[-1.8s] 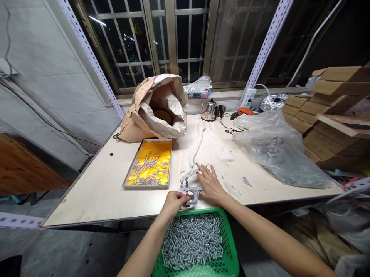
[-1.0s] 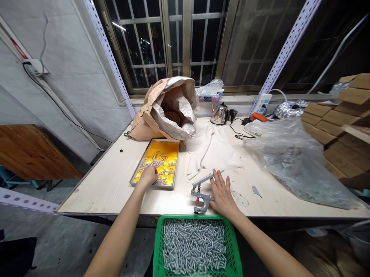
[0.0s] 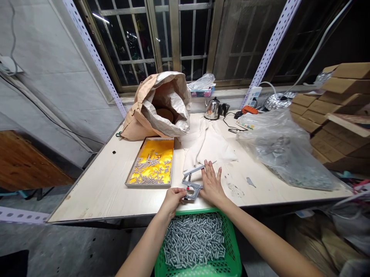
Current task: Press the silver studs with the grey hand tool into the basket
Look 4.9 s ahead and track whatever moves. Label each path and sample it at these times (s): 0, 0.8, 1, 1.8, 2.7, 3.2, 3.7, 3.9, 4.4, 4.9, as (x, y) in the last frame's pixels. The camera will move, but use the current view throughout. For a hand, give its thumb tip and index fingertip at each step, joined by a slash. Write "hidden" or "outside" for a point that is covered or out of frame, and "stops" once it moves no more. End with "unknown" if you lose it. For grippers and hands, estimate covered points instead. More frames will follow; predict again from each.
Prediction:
silver stud: hidden hidden hidden hidden hidden hidden (185, 191) (189, 194) (189, 199) (189, 201)
left hand: (190, 191)/(187, 193) (191, 193)/(188, 195) (190, 192)/(188, 195) (183, 184)/(186, 192) (152, 174)/(152, 176) (155, 173)/(156, 173) (186, 189)/(180, 185) (191, 192)/(182, 183) (189, 200)/(181, 181) (192, 200)/(180, 182)
right hand: (202, 186)/(202, 167) (204, 187)/(204, 168) (204, 186)/(204, 168) (198, 182)/(200, 178) (206, 185)/(203, 169) (205, 186)/(203, 171) (204, 185)/(202, 170) (203, 185)/(201, 170) (203, 188)/(200, 172) (202, 185)/(201, 178)

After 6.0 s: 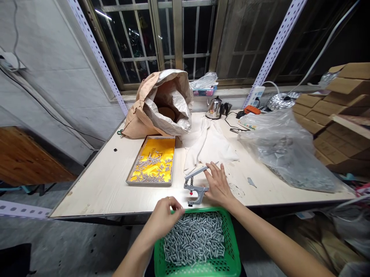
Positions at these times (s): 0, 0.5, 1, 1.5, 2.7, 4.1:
left hand: (184, 208)/(183, 212) (159, 174)/(159, 175) (187, 191)/(184, 192) (190, 199)/(187, 199) (189, 196)/(187, 200) (188, 191)/(180, 179)

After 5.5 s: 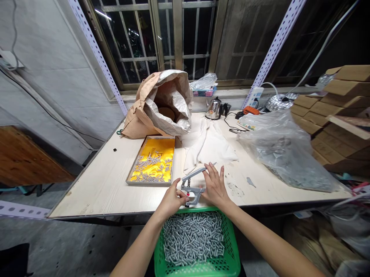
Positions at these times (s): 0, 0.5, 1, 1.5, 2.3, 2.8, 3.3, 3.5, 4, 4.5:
silver stud: hidden hidden hidden hidden (185, 191) (186, 195) (187, 197) (186, 197) (186, 200) hidden
left hand: (190, 199)/(180, 179) (180, 183)/(171, 175) (190, 196)/(189, 200) (164, 187)/(166, 186) (187, 190)/(180, 184) (187, 195)/(178, 181) (188, 197)/(179, 180) (188, 193)/(176, 179) (189, 194)/(187, 202) (177, 210)/(178, 211)
right hand: (202, 184)/(201, 171) (205, 185)/(204, 185) (198, 183)/(199, 169) (202, 185)/(202, 170) (199, 184)/(200, 167) (202, 187)/(201, 170) (201, 185)/(200, 172) (202, 184)/(202, 180) (197, 183)/(200, 178) (203, 184)/(203, 170)

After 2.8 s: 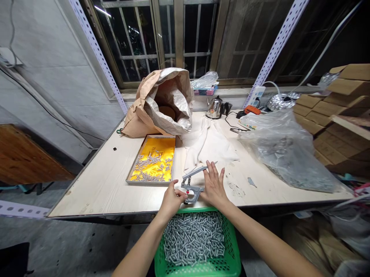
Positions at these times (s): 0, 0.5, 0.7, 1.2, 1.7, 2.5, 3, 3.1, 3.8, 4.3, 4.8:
grey hand press tool: (194, 188) (194, 189) (193, 187) (192, 188) (197, 187) (196, 185) (195, 184) (197, 184) (200, 181) (196, 186) (196, 187)
silver stud: hidden hidden hidden hidden hidden hidden hidden hidden (173, 163) (189, 193) (188, 195)
left hand: (187, 195)/(179, 181) (189, 197)/(179, 180) (189, 193)/(176, 179) (190, 194)/(187, 202) (178, 210)/(179, 211) (158, 168)/(162, 166) (169, 161)/(167, 161) (166, 163)/(165, 162) (173, 165)/(173, 165) (190, 192)/(182, 177) (190, 195)/(183, 178)
right hand: (202, 187)/(202, 170) (202, 185)/(201, 171) (203, 184)/(202, 180) (198, 183)/(201, 178) (204, 184)/(204, 170) (203, 184)/(203, 170) (202, 183)/(202, 169) (204, 183)/(204, 169) (207, 182)/(209, 167) (205, 186)/(204, 169) (206, 188)/(204, 169)

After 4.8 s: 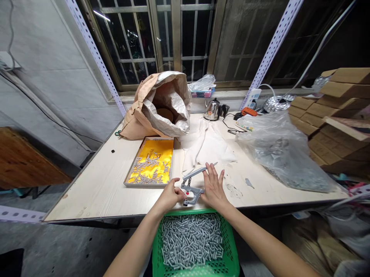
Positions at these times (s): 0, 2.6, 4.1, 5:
grey hand press tool: (194, 189) (200, 193) (200, 191) (192, 178)
right hand: (204, 189)/(202, 171) (200, 192)/(204, 177) (202, 190)/(204, 177) (199, 178)/(199, 177)

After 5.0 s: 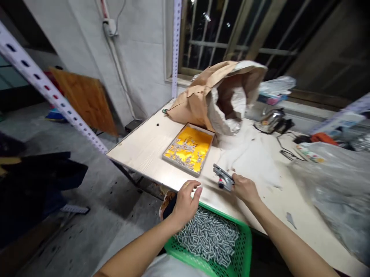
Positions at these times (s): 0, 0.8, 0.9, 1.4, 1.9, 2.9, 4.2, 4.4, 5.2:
grey hand press tool: (224, 178) (222, 191) (221, 193) (230, 199) (230, 196) (222, 193) (224, 198) (229, 203) (232, 203)
silver stud: hidden hidden hidden hidden hidden (213, 198) (217, 206) (220, 212) hidden
left hand: (199, 188)/(202, 186) (212, 194)/(213, 200) (210, 195)/(211, 201) (193, 170)/(193, 169) (191, 153)/(193, 153) (216, 199)/(210, 175) (220, 206)/(218, 210) (219, 210)/(221, 214) (186, 147)/(187, 147)
right hand: (232, 182)/(233, 182) (238, 195)/(239, 176) (238, 198)/(240, 178) (245, 207)/(246, 185) (245, 201)/(245, 183) (234, 198)/(236, 177) (234, 195)/(237, 190) (239, 202)/(243, 190) (238, 202)/(245, 192)

